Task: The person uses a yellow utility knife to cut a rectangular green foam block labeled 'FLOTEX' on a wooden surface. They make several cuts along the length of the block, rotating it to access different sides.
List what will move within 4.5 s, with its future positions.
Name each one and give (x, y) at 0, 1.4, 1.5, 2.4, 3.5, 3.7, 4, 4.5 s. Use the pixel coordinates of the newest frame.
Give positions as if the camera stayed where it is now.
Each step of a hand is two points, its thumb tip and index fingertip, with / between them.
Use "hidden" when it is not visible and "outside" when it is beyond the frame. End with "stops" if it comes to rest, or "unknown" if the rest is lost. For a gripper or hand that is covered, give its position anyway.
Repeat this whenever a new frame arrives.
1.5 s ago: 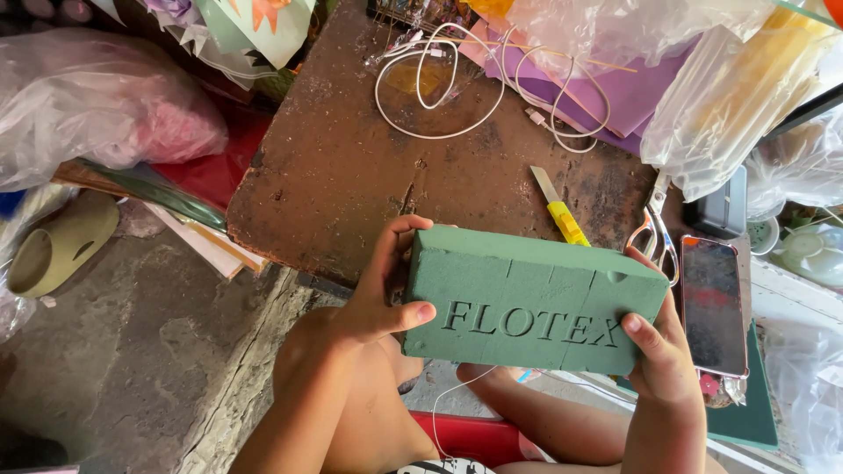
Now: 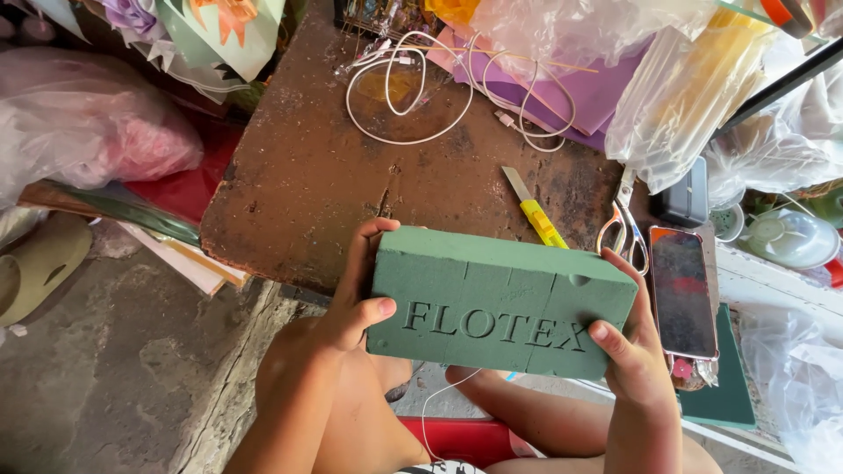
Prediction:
green FLOTEX foam block: (498, 305) (478, 271) (474, 269) (410, 176) (456, 204) stops
yellow utility knife: (539, 219) (539, 219) (539, 219) (572, 265) (360, 201) (369, 202) (369, 201) (358, 203)
left hand: (390, 302)/(395, 230) (373, 288)/(363, 222) (370, 286)/(359, 221) (371, 255)/(312, 214) (449, 292)/(398, 209) (444, 282)/(397, 212) stops
right hand: (596, 326)/(607, 254) (626, 283)/(627, 266) (600, 280)/(603, 252) (615, 304)/(630, 291) (538, 256)/(518, 214) (528, 250)/(507, 210) (524, 246)/(501, 205) (522, 248)/(497, 211)

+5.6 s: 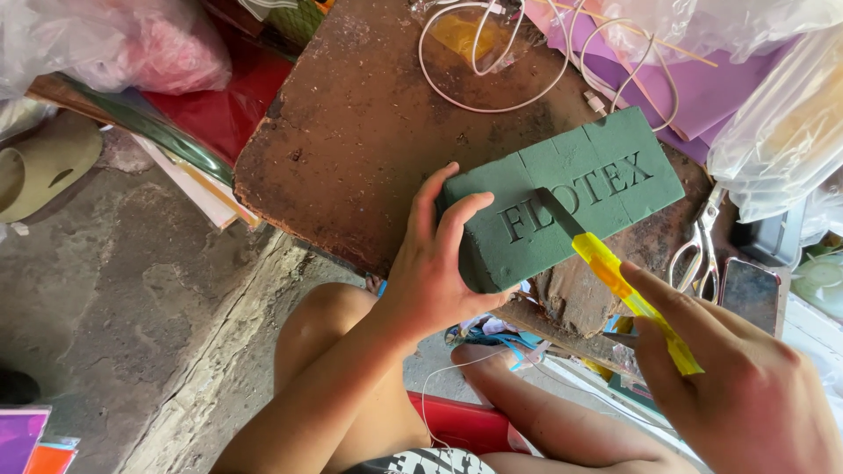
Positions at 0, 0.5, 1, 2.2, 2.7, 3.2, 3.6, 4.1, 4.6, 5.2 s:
green FLOTEX foam block: (562, 200) (563, 199) (563, 196) (571, 192) (572, 190) (569, 189) (570, 185) (580, 161) (623, 187) (643, 217)
yellow utility knife: (619, 283) (620, 307) (603, 307) (585, 306) (578, 304) (546, 301) (546, 311) (627, 363) (695, 311) (738, 332)
left hand: (508, 285)/(485, 198) (513, 281)/(487, 197) (518, 280)/(488, 196) (525, 276)/(490, 194) (524, 278)/(491, 193) (522, 276)/(490, 194) (518, 269)/(478, 185) (541, 335)/(481, 250) (568, 85)/(539, 30) (558, 278)/(554, 164)
right hand: (655, 323)/(630, 267) (656, 357)/(636, 304) (632, 346)/(622, 310) (621, 346)/(605, 314) (612, 347)/(597, 316) (584, 345)/(562, 314) (581, 353)/(566, 322) (625, 403)/(608, 361) (684, 333)/(683, 300) (731, 371)/(746, 353)

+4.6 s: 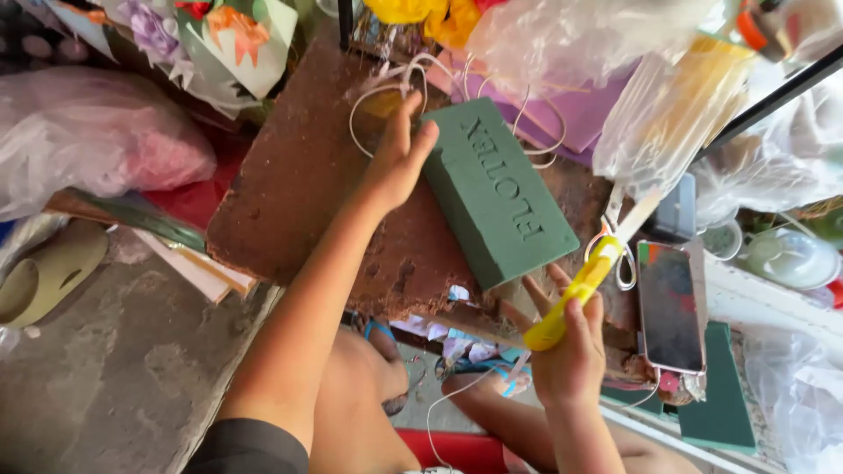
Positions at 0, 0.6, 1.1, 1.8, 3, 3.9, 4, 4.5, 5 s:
green FLOTEX foam block: (498, 192) (510, 210) (452, 178) (450, 179) (449, 179) (444, 176) (439, 176) (506, 231) (518, 250)
yellow utility knife: (585, 280) (623, 291) (531, 242) (531, 236) (522, 237) (525, 304) (544, 318) (619, 330) (665, 339)
left hand: (429, 127)/(415, 94) (463, 270)/(433, 182) (424, 237)/(384, 176) (425, 240)/(385, 181) (424, 238)/(383, 182) (409, 231)/(368, 174) (402, 227)/(357, 173) (499, 389)/(476, 325) (435, 186)/(439, 160)
right hand: (576, 299)/(579, 275) (624, 325)/(632, 308) (552, 280)/(543, 239) (551, 274)/(541, 233) (547, 279)/(531, 236) (549, 343)/(536, 300) (561, 355)/(558, 310) (609, 347)/(604, 326) (635, 353)/(642, 331)

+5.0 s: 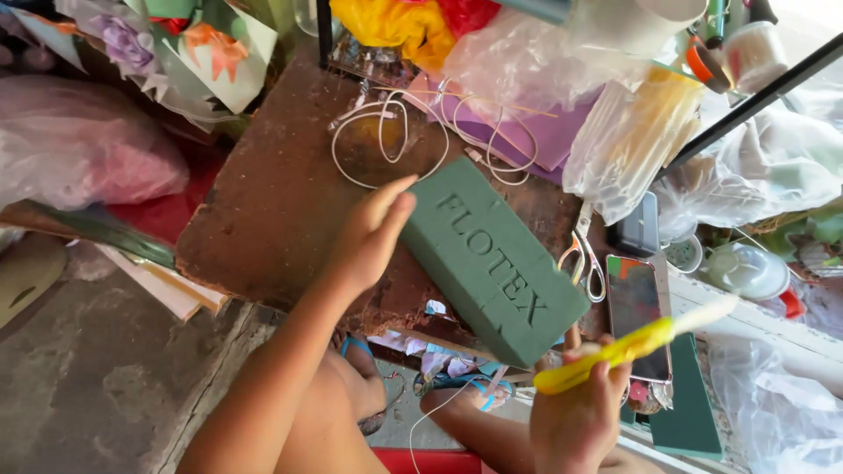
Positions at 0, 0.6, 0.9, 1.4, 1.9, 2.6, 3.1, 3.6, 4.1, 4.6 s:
green FLOTEX foam block: (490, 261) (467, 217) (478, 214) (472, 212) (472, 213) (471, 211) (473, 210) stops
yellow utility knife: (627, 346) (575, 241) (492, 291) (487, 280) (487, 280) (486, 277) (487, 275) (491, 272) (488, 271) (473, 283)
left hand: (410, 198)/(415, 173) (400, 275)/(357, 180) (433, 273)/(406, 186) (435, 275)/(404, 208) stops
right hand: (600, 360)/(607, 339) (578, 269)/(569, 266) (515, 340)/(517, 296) (519, 334)/(517, 294) (526, 337)/(518, 294) (525, 331)/(516, 290) (524, 333)/(511, 291) (519, 332)/(512, 289) (522, 331)/(508, 289) (507, 340)/(492, 301)

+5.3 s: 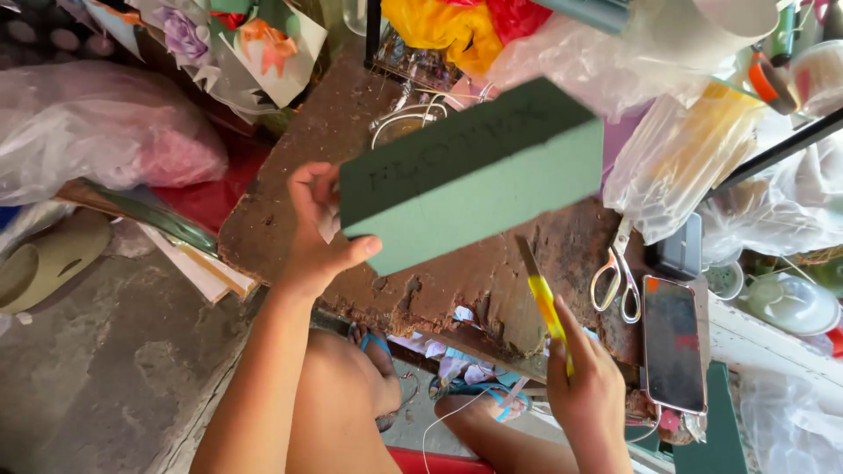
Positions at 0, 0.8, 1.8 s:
green FLOTEX foam block: (474, 175) (527, 334) (422, 277)
yellow utility knife: (545, 303) (553, 264) (553, 264)
left hand: (373, 244)/(335, 177) (407, 394)/(423, 247) (362, 303)/(356, 236)
right hand: (559, 346)/(559, 300) (634, 366)/(618, 297) (585, 220)/(634, 178)

